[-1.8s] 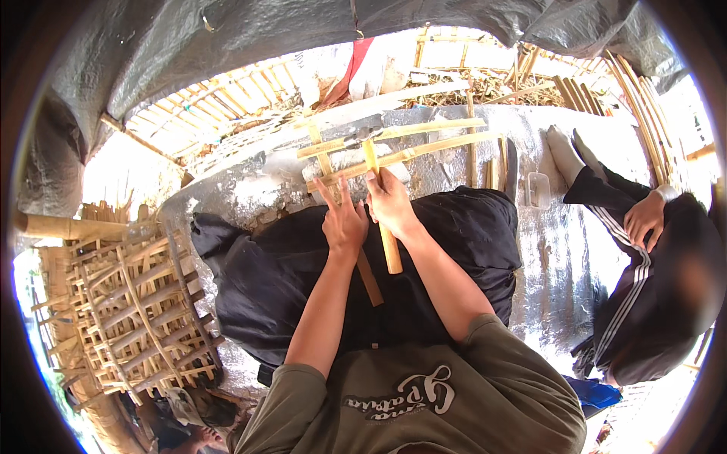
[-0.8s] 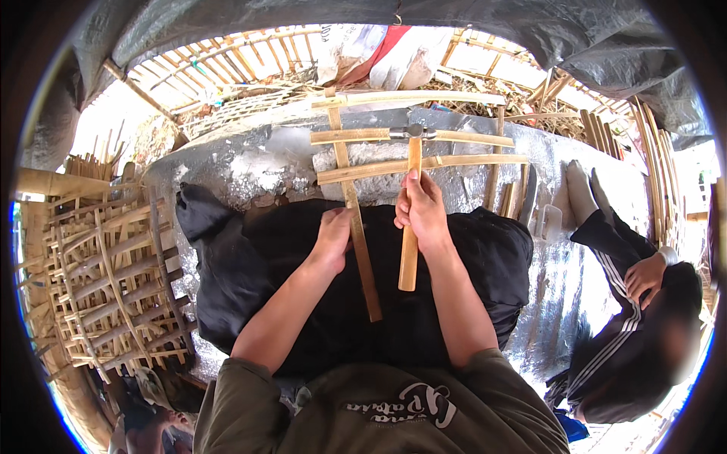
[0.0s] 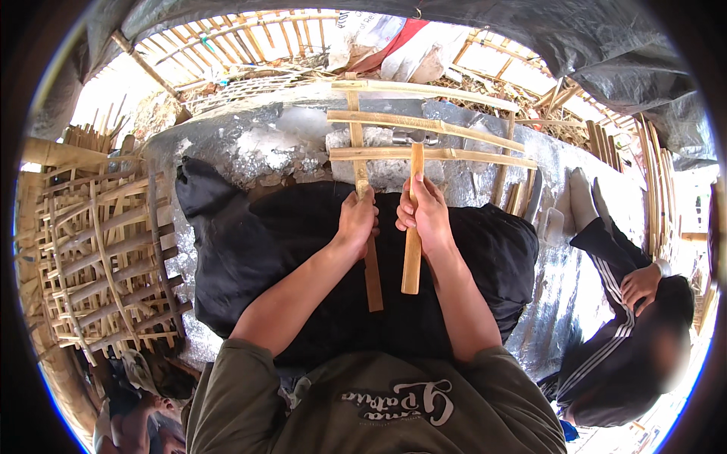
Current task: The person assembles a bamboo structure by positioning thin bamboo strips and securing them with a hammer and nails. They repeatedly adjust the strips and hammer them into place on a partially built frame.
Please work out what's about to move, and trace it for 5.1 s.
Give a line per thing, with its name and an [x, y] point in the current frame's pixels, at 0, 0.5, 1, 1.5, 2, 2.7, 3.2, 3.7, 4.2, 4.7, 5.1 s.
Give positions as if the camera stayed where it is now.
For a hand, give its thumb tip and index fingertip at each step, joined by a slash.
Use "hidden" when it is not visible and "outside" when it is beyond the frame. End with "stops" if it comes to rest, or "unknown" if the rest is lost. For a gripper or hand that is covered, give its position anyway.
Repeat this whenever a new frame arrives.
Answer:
wooden-handled hammer: [417, 176] [447, 209] [454, 201] [453, 203] [449, 202] [453, 207] [420, 166] [399, 162] [432, 151] [441, 142] [390, 150]
partly built bamboo strip frame: [398, 120] [398, 121] [398, 119] [395, 118] [404, 90] [387, 107] [385, 108] [381, 107] [397, 103] stops
left hand: [371, 187]/[372, 200] [362, 185]/[372, 202] [365, 182]/[372, 202] [370, 180]/[372, 201] [374, 166]/[373, 186] [362, 166]/[371, 184] [361, 166]/[372, 185] [363, 165]/[376, 183] [376, 165]/[386, 183] stops
right hand: [421, 170]/[406, 187] [472, 187]/[460, 189] [459, 177]/[463, 185] [456, 177]/[461, 187] [459, 183]/[457, 193] [467, 180]/[460, 186] [419, 167]/[412, 183] [395, 169]/[398, 180] [426, 162]/[422, 175] [430, 152]/[425, 158] [395, 163]/[401, 164]

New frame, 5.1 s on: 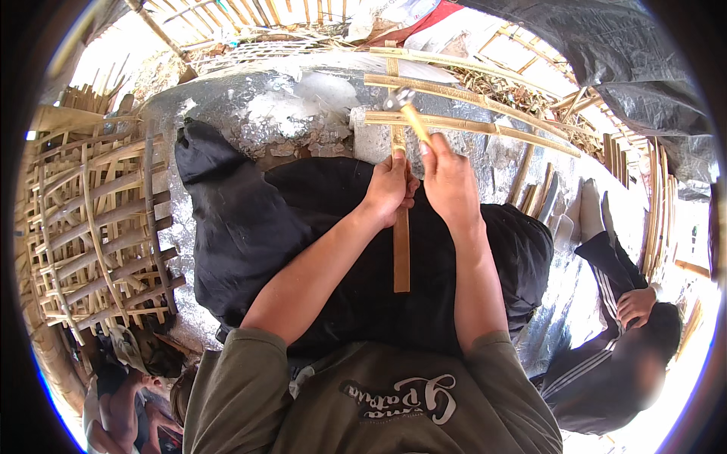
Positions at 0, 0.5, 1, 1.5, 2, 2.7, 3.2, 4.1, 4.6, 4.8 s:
wooden-handled hammer: [423, 134] [429, 135] [432, 134] [426, 136] [419, 144] [438, 143] [479, 191] [476, 189] stops
partly built bamboo strip frame: [437, 90] [437, 90] [438, 93] [438, 94] [437, 93] [447, 98] [447, 95] [452, 52] [437, 49] [427, 48]
left hand: [400, 148]/[409, 168] [401, 150]/[411, 171] [400, 153]/[410, 176] [398, 153]/[410, 179] [397, 153]/[409, 179] [391, 162]/[406, 182] [391, 161]/[407, 181] [392, 138]/[408, 163] [377, 133]/[397, 156] [371, 131]/[393, 154]
right hand: [427, 149]/[432, 151] [434, 151]/[441, 152] [427, 153]/[434, 156] [429, 149]/[437, 152] [421, 159]/[430, 160] [443, 145]/[437, 158] [491, 170]/[492, 176] [487, 159]/[483, 164] [485, 166]/[483, 175] [485, 166]/[482, 173]

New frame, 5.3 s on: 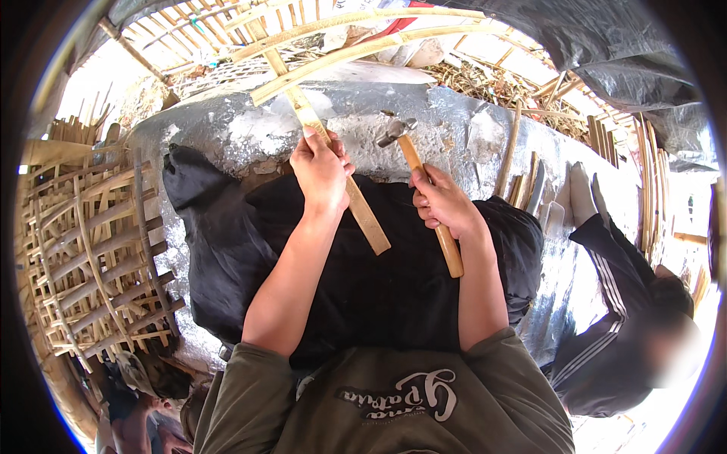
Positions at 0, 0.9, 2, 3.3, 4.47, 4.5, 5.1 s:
wooden-handled hammer: [418, 173] [445, 152] [497, 153] [548, 137] [501, 139] [500, 139] [516, 133]
partly built bamboo strip frame: [338, 20] [342, 31] [350, 40] [434, 52] [429, 35] stops
left hand: [308, 125]/[335, 138] [313, 127]/[340, 142] [320, 130]/[347, 144] [279, 78]/[285, 102] [261, 84]/[269, 111] stops
right hand: [416, 168]/[416, 186] [439, 154]/[440, 163] [502, 142]/[487, 147] [534, 124]/[533, 127] [483, 138]/[497, 117] [485, 138]/[498, 116] [501, 126]/[511, 114]

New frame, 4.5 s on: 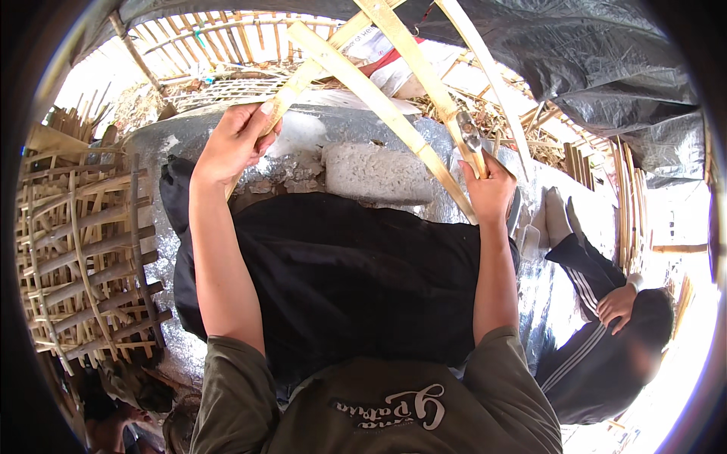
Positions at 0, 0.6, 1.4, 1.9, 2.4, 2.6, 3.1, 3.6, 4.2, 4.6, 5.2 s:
wooden-handled hammer: [479, 165] [494, 159] [496, 160] [491, 159] [489, 159] [486, 159] [483, 160] [473, 164] [464, 174] [490, 162] [500, 160]
partly built bamboo strip frame: [423, 70] [427, 69] [417, 78] [412, 78] [410, 76] [408, 77] [402, 81] [399, 84] [402, 85] [402, 60] [391, 54]
left hand: [272, 103]/[276, 129] [272, 99]/[276, 124] [281, 97]/[281, 123] [283, 89]/[284, 124] [262, 77]/[287, 119] [275, 83]/[287, 121] [301, 111]/[284, 124] [292, 90]/[288, 124] [294, 99]/[291, 124] [283, 93]/[286, 118] [325, 129]/[339, 146]
right hand: [465, 164]/[478, 144] [480, 153]/[490, 142] [483, 152]/[486, 156] [477, 153]/[483, 161] [475, 153]/[483, 162] [474, 151]/[484, 167] [471, 155]/[480, 164] [460, 162]/[468, 165] [453, 178]/[463, 180] [478, 158]/[484, 164] [489, 153]/[494, 161]

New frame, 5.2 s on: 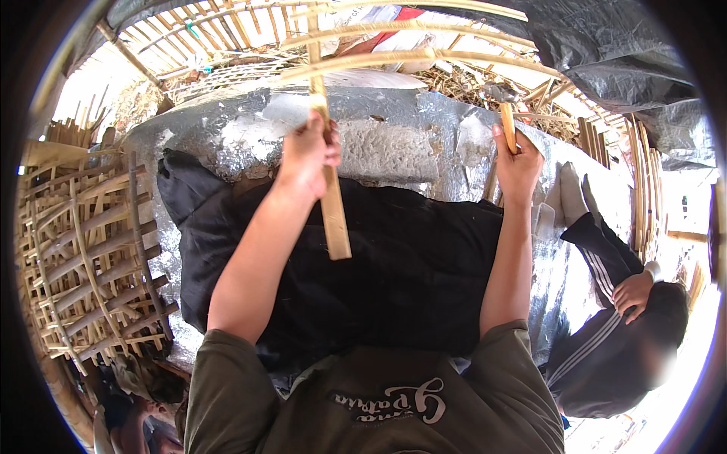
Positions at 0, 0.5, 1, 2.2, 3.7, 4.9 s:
wooden-handled hammer: [510, 136] [509, 137] [503, 139] [469, 151] [455, 145] [453, 145]
partly built bamboo strip frame: [381, 26] [405, 91] [405, 81] [404, 90] [412, 92] [413, 88]
left hand: [316, 111]/[332, 128] [359, 153]/[372, 174] [356, 149]/[370, 169] [358, 150]/[373, 168] [382, 171]/[340, 143] [377, 191]/[346, 161]
right hand: [497, 129]/[504, 137] [494, 130]/[502, 137] [490, 132]/[497, 134] [451, 149]/[465, 152] [446, 146]/[450, 142] [444, 148]/[449, 144]

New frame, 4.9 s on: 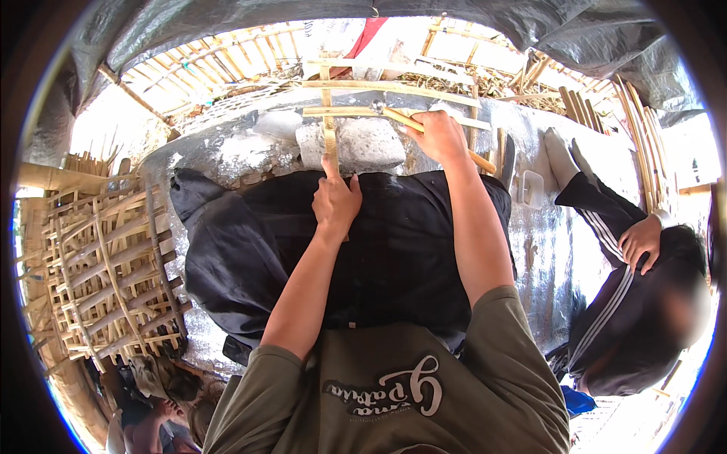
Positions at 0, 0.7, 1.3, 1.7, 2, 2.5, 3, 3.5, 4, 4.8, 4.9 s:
wooden-handled hammer: [416, 126] [416, 129] [415, 134] [397, 144] [387, 151] [372, 151] [379, 149] [385, 145] stops
partly built bamboo strip frame: [377, 86] [373, 85] [365, 85] [360, 84] [362, 84] [351, 86] stops
left hand: [354, 179]/[324, 157] [354, 181]/[325, 159] [360, 182]/[330, 159] [362, 181]/[333, 160] [362, 181]/[334, 159] [359, 184]/[330, 164] [207, 224]/[199, 229] [209, 243]/[208, 236] [222, 266]/[221, 262] [210, 269]/[212, 271] [208, 268]/[210, 272]
right hand: [407, 131]/[412, 126] [407, 134]/[415, 129] [404, 139]/[413, 137] [388, 151]/[396, 148] [377, 157]/[388, 152] [369, 154]/[382, 154] [371, 153]/[385, 153] [382, 151]/[392, 150] stops

